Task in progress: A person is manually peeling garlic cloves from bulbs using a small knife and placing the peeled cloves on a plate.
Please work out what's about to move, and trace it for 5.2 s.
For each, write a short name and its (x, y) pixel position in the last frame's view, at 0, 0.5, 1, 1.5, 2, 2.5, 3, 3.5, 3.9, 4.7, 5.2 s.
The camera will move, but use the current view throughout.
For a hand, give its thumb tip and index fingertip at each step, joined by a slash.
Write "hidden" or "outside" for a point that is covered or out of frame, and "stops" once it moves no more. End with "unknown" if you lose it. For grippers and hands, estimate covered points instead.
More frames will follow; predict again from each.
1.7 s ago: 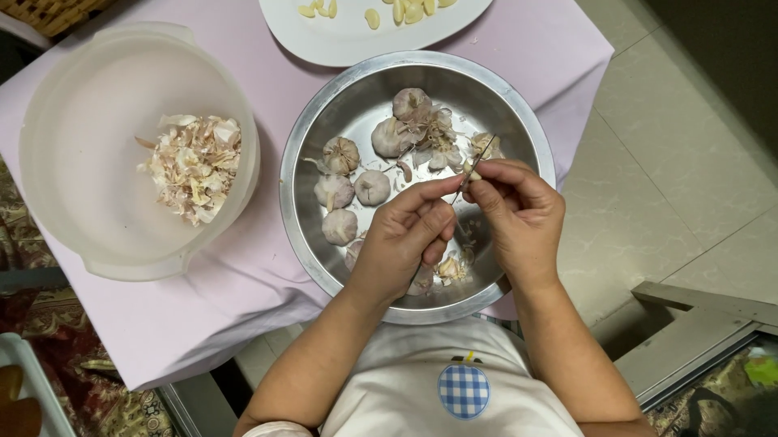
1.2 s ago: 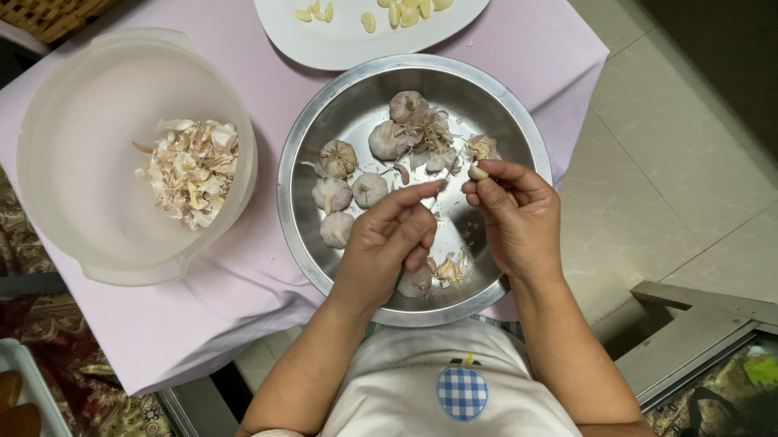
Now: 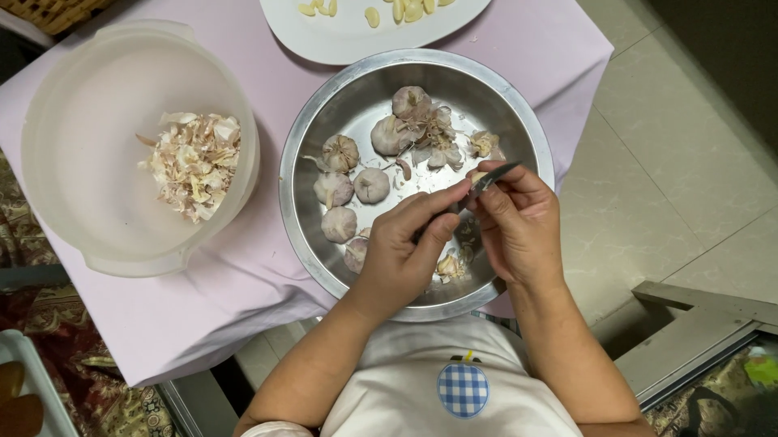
small paring knife: (457, 206) (435, 200) (459, 206) (466, 208) (463, 207) (454, 206) (464, 217) (432, 203) (450, 208) (423, 197) (432, 201)
left hand: (454, 212)/(468, 181) (434, 207)/(447, 176) (462, 214)/(476, 172) (458, 222)/(473, 184) (459, 215)/(477, 180) (451, 210)/(464, 179) (465, 230)/(479, 198) (432, 211)/(437, 179) (449, 219)/(460, 171) (421, 201)/(439, 158) (434, 204)/(455, 167)
right hand: (482, 187)/(485, 167) (486, 189)/(492, 166) (479, 198)/(499, 159) (479, 197)/(519, 144) (474, 197)/(518, 138) (473, 183)/(485, 167) (490, 184)/(494, 172) (493, 180)/(494, 160) (477, 186)/(487, 160) (480, 189)/(521, 137) (477, 191)/(530, 135)

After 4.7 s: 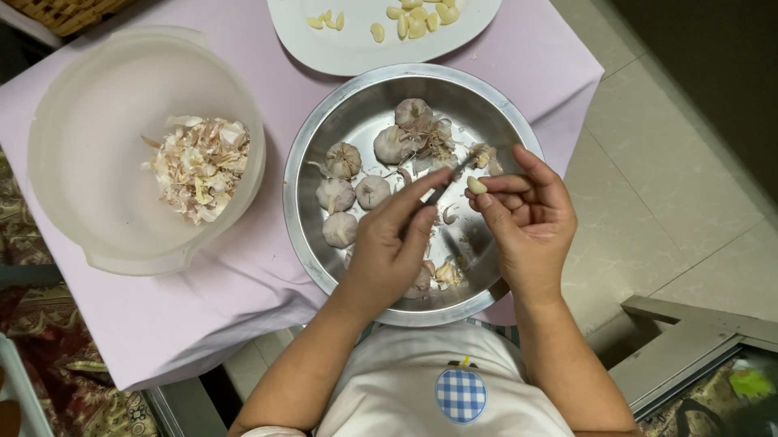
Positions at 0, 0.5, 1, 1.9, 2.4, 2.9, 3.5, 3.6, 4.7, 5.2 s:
small paring knife: (429, 202) (437, 207) (453, 212) (454, 215) (450, 214) (459, 214) (455, 215) (453, 216) (442, 216) (450, 217)
left hand: (427, 206)/(445, 165) (439, 210)/(460, 175) (454, 219)/(470, 173) (451, 225)/(470, 178) (443, 225)/(459, 184) (449, 225)/(470, 185) (451, 232)/(465, 185) (450, 225)/(468, 181) (440, 219)/(458, 182) (447, 225)/(466, 178)
right hand: (481, 197)/(520, 150) (478, 199)/(529, 148) (489, 195)/(486, 168) (477, 200)/(501, 166) (475, 197)/(507, 165) (474, 202)/(525, 164) (473, 202)/(519, 162) (475, 200)/(523, 163) (470, 197)/(514, 158) (473, 204)/(517, 164)

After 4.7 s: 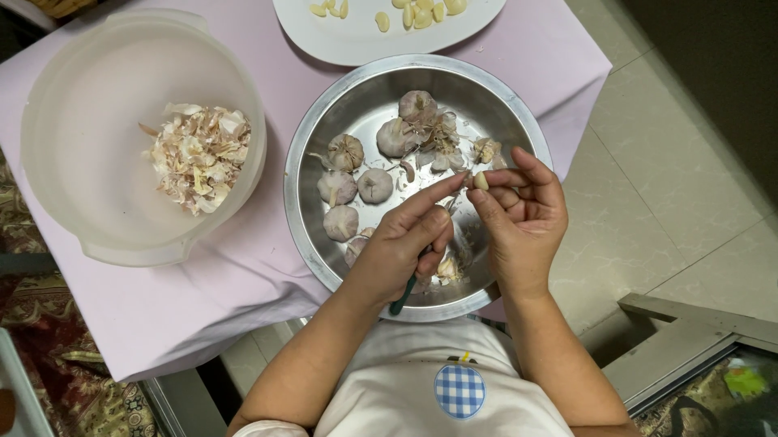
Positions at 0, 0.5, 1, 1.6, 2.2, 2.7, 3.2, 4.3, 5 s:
small paring knife: (446, 210) (456, 211) (452, 206) (456, 209) (457, 209) (443, 201) (419, 179) (412, 178) (357, 166)
small garlic clove: (480, 181) (478, 181) (478, 183) (480, 180) (477, 180) (478, 180) (474, 149) hidden hidden
left hand: (444, 213)/(463, 176) (453, 220)/(473, 171) (445, 210)/(465, 170) (450, 217)/(471, 172) (450, 218)/(468, 167) (440, 212)/(459, 170) (409, 188)/(426, 153) (406, 187)/(419, 161) (354, 158)/(354, 141)
right hand: (474, 192)/(520, 152) (478, 199)/(523, 158) (475, 194)/(528, 151) (478, 197)/(528, 151) (479, 193)/(518, 147) (482, 187)/(499, 150) (487, 158)/(485, 140) (504, 126)/(500, 98) (393, 257)/(366, 245)

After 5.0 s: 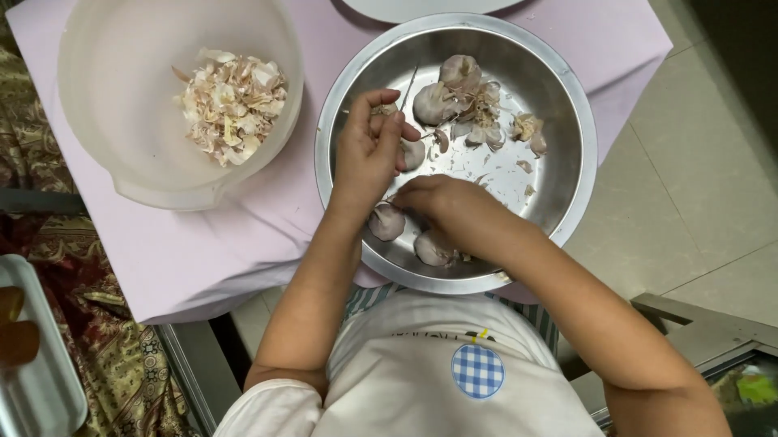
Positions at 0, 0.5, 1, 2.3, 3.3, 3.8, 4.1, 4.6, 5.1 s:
small paring knife: (396, 124) (397, 111) (486, 174) (501, 167) (502, 166) (504, 162) (502, 161) (503, 159) (490, 163)
plump garlic clove: hidden hidden (509, 141) (528, 144) (527, 139) (526, 139) (523, 140) (525, 138) (523, 146)
left hand: (394, 115)/(396, 97) (393, 110)/(396, 86) (484, 185)/(498, 140) (498, 169)/(525, 145) (499, 177)/(510, 131) (505, 167)/(526, 123) (502, 166)/(522, 123) (501, 163)/(520, 126) (485, 167)/(503, 138)
right hand: (422, 222)/(395, 208) (426, 218)/(416, 204) (516, 156)/(510, 132) (526, 166)/(521, 137) (526, 156)/(525, 135) (523, 160)/(525, 137) (520, 160)/(523, 137) (518, 162)/(524, 147) (526, 157)/(528, 142)

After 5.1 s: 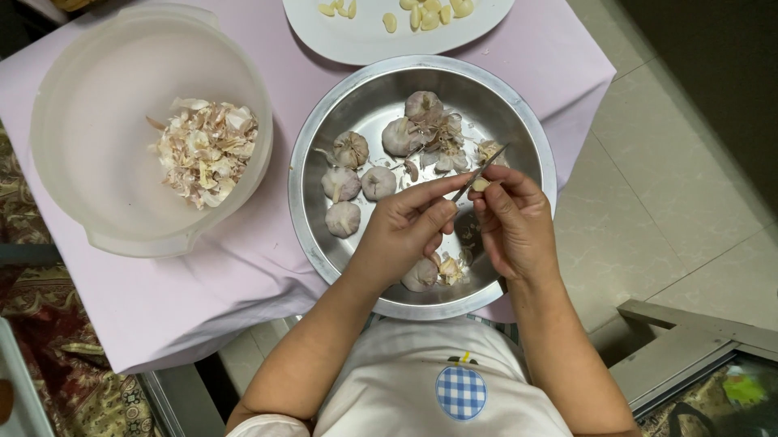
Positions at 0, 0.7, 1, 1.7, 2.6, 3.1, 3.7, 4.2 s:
small paring knife: (453, 200) (461, 206) (466, 210) (453, 207) (473, 206) (459, 200) (464, 212) (465, 208)
left hand: (449, 204)/(463, 176) (458, 214)/(468, 184) (461, 215)/(473, 186) (447, 221)/(456, 187) (474, 214)/(477, 164) (451, 205)/(472, 173) (463, 220)/(480, 179) (466, 214)/(487, 182)
right hand: (491, 188)/(492, 173) (480, 191)/(495, 173) (487, 188)/(492, 171) (507, 183)/(492, 165) (495, 197)/(504, 167) (488, 191)/(495, 168) (497, 192)/(505, 167) (500, 190)/(510, 166)

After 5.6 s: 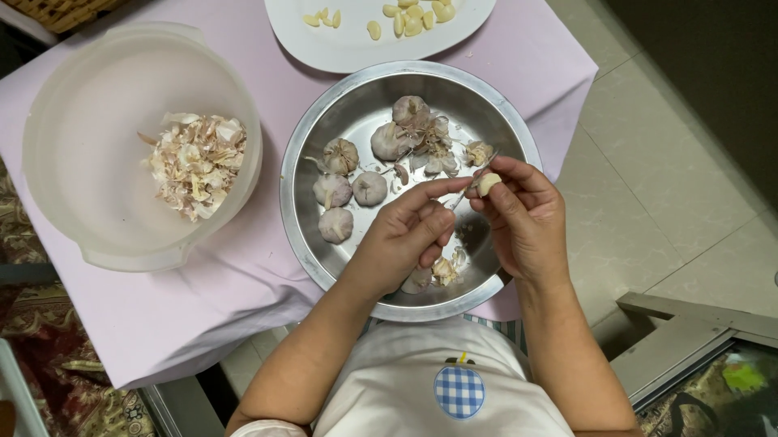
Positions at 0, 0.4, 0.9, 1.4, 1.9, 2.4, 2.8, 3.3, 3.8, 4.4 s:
small paring knife: (452, 208) (434, 198) (459, 208) (457, 206) (452, 204) (457, 205) (458, 205) (452, 207) (458, 211) (451, 211)
left hand: (449, 212)/(463, 182) (430, 203)/(444, 167) (460, 215)/(471, 173) (461, 210)/(478, 166) (446, 211)/(466, 178) (457, 211)/(472, 167) (457, 210)/(474, 166) (448, 210)/(465, 179) (453, 222)/(466, 181) (449, 214)/(466, 178)

